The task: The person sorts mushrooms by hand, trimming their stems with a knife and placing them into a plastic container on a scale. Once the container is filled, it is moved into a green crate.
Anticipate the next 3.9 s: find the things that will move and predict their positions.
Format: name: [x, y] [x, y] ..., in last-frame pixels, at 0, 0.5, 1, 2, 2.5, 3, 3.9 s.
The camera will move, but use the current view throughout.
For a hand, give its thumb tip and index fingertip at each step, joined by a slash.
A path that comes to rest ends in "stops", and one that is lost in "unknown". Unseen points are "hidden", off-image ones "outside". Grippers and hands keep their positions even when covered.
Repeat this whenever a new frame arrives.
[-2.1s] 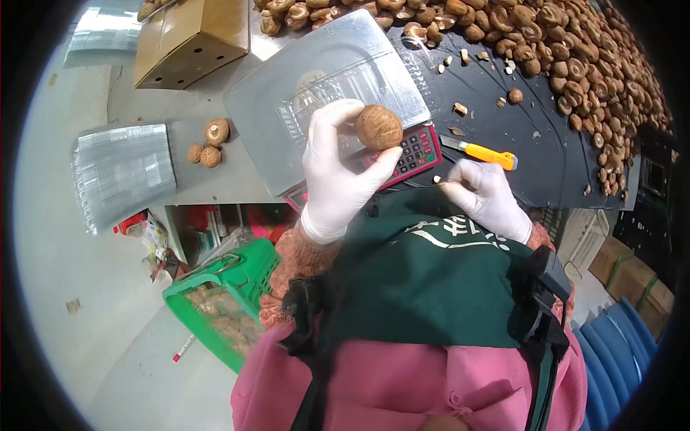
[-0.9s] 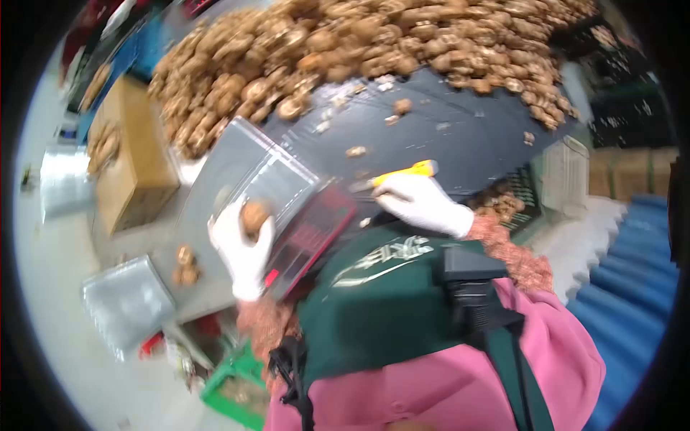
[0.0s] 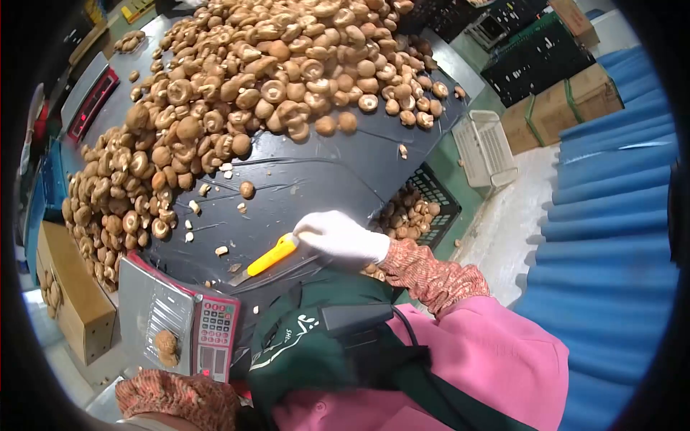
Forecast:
light brown shiitake mushroom: [436, 108] [436, 108] [437, 104] [436, 108] [431, 113] [430, 151] [390, 117]
brown shiitake mushroom: [425, 120] [425, 120] [425, 120] [425, 120] [425, 120] [426, 118] [401, 189]
right hand: [301, 238]/[298, 233] [378, 159]/[374, 159] [431, 104]/[439, 109] [415, 142]/[426, 115] [410, 148]/[418, 124] [428, 124]/[431, 113] [406, 191]/[399, 178]

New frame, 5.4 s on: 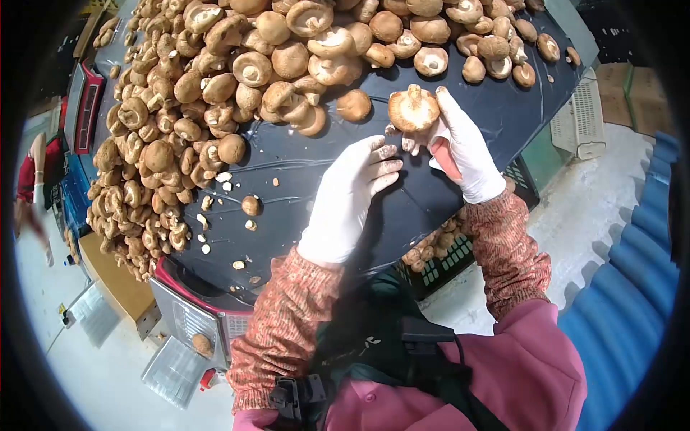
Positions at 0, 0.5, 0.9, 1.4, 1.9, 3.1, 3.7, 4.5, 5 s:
round brown shiitake mushroom: [413, 110] [350, 192] [317, 203] hidden hidden [302, 209] [269, 233] [303, 263] [357, 242]
small brown shiitake mushroom: [353, 105] [352, 107] [442, 234] hidden hidden hidden hidden hidden hidden
brown shiitake mushroom: hidden hidden hidden [279, 98] hidden [310, 177] [271, 207] [319, 239] [379, 222]
small brown shiitake mushroom: [309, 120] [309, 120] [309, 120] [309, 120] [309, 120] [317, 154] [311, 161] hidden hidden
shiitake mushroom with cracked cap: hidden hidden hidden hidden hidden [426, 65] [426, 65] [441, 75] [417, 163]
left hand: [360, 147]/[382, 140] [326, 156]/[357, 164] [296, 166]/[323, 168] [292, 105]/[265, 100] [309, 148]/[288, 123] [281, 177]/[301, 163] [244, 206]/[257, 187] [291, 232]/[319, 210] [343, 173]/[400, 194]
right hand: [441, 99]/[410, 103] [356, 119]/[356, 90] [453, 238]/[441, 200] [390, 198]/[383, 156] [454, 248]/[446, 214] [338, 133]/[329, 127] [313, 176]/[302, 149] [455, 69]/[435, 69] [445, 136]/[404, 140]

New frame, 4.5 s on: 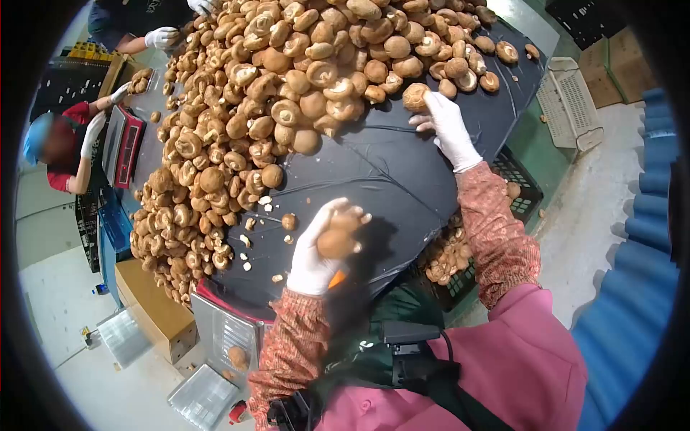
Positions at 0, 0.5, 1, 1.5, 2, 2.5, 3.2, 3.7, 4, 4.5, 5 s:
round brown shiitake mushroom: [334, 244] [372, 215] [357, 210] [329, 232] [317, 261] [272, 352] [259, 361] [237, 359] [234, 344] stops
brown shiitake mushroom: [345, 221] [384, 195] [366, 189] [337, 212] [324, 241] [266, 338] [241, 346] [226, 350] [227, 330] stops
shiitake mushroom with cracked cap: [416, 98] [402, 152] [369, 155] [334, 178] [318, 208] [246, 326] [242, 343] [247, 345] stops
round brown shiitake mushroom: hidden hidden hidden [455, 66] [376, 128] [221, 312] [228, 341] stops
left hand: [324, 214]/[343, 200] [355, 161]/[396, 177] [343, 157]/[376, 165] [307, 179]/[338, 182] [286, 214]/[322, 213] [231, 344]/[248, 332] [230, 359]/[238, 354] [218, 366]/[213, 354] [222, 350]/[212, 341] [228, 339]/[213, 336] [236, 347]/[212, 338]
right hand: [425, 91]/[414, 96] [417, 132]/[394, 144] [411, 137]/[390, 135] [443, 70]/[466, 55] [387, 154]/[368, 94] [233, 321]/[204, 309] [233, 342]/[219, 339] [244, 332]/[233, 327] [256, 322]/[244, 316] [262, 320]/[253, 314] [284, 272]/[276, 264]

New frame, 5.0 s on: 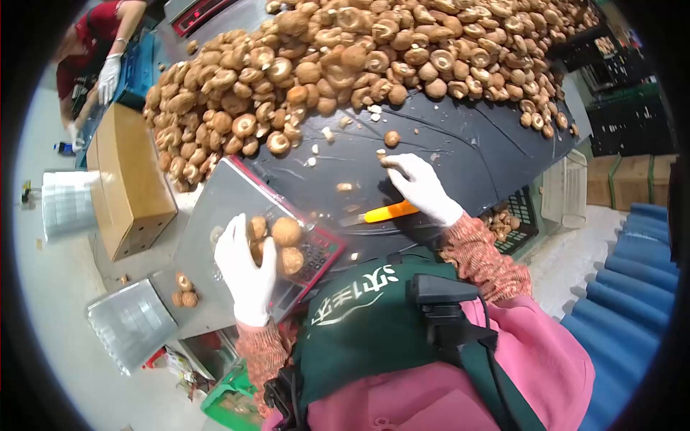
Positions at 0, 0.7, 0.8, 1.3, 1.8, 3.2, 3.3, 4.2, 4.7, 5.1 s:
round brown shiitake mushroom: [286, 232] [286, 232] [286, 232] [286, 232] [286, 232] [286, 232] [286, 232] [250, 238] [260, 219] [260, 219]
brown shiitake mushroom: [398, 95] [411, 96] [417, 97] [302, 181] [237, 237] [315, 158] [317, 159] [283, 167] [274, 261] hidden
left hand: [272, 245]/[247, 218] [277, 229]/[255, 208] [275, 227]/[254, 208] [285, 257]/[226, 235] [261, 284]/[211, 279] [261, 256]/[228, 243] [262, 258]/[230, 243] [256, 237]/[219, 223] [301, 276]/[261, 249] [273, 243]/[244, 218]
right hand: [392, 172]/[386, 162] [427, 92]/[408, 91] [436, 95]/[410, 94] [313, 188]/[301, 160] [239, 251]/[219, 231] [335, 169]/[330, 146] [337, 169]/[332, 147] [308, 182]/[298, 154] [298, 270]/[278, 231] [498, 230]/[496, 207]

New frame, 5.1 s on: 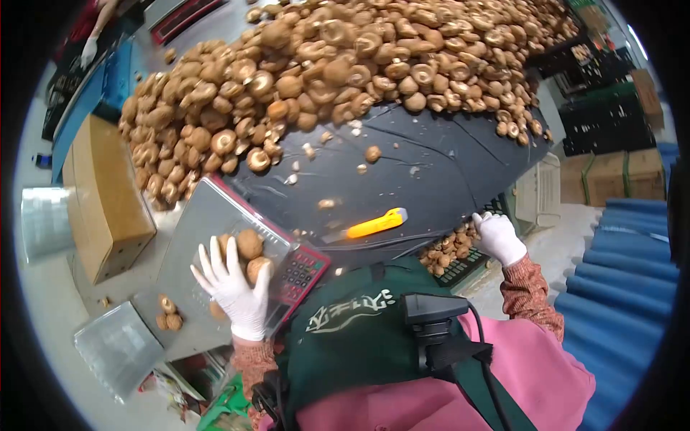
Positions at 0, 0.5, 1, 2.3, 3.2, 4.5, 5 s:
brown shiitake mushroom: [415, 102] [416, 101] [445, 120] [265, 254] [300, 245] hidden hidden
left hand: [260, 265]/[230, 241] [259, 263]/[234, 242] [257, 264]/[234, 241] [275, 264]/[244, 246] [314, 264]/[278, 229] [341, 233]/[332, 201] [360, 222]/[355, 183]
right hand: [478, 238]/[476, 216] [406, 109]/[428, 95] [446, 139]/[441, 104] [269, 250]/[256, 239] [334, 250]/[307, 214] [448, 78]/[435, 76] [486, 208]/[479, 192]

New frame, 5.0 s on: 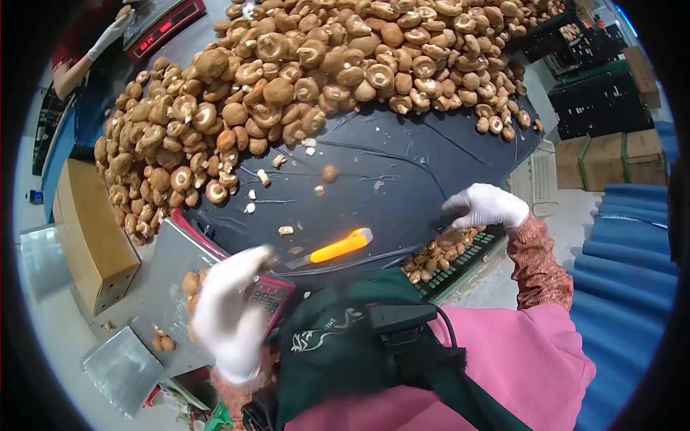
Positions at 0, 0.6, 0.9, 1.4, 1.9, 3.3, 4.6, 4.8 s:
round brown shiitake mushroom: hidden [382, 71] [415, 98] [376, 170] [312, 237] [273, 275] [181, 325] [181, 325]
light brown shiitake mushroom: hidden hidden hidden hidden [400, 59] [278, 241] [183, 304] [183, 304]
right hand: [457, 226]/[450, 207] [381, 84]/[383, 53] [443, 110]/[405, 84] [388, 184]/[367, 151] [396, 66]/[406, 51] [284, 273]/[260, 237] [239, 233]/[226, 214] [364, 162]/[359, 152]

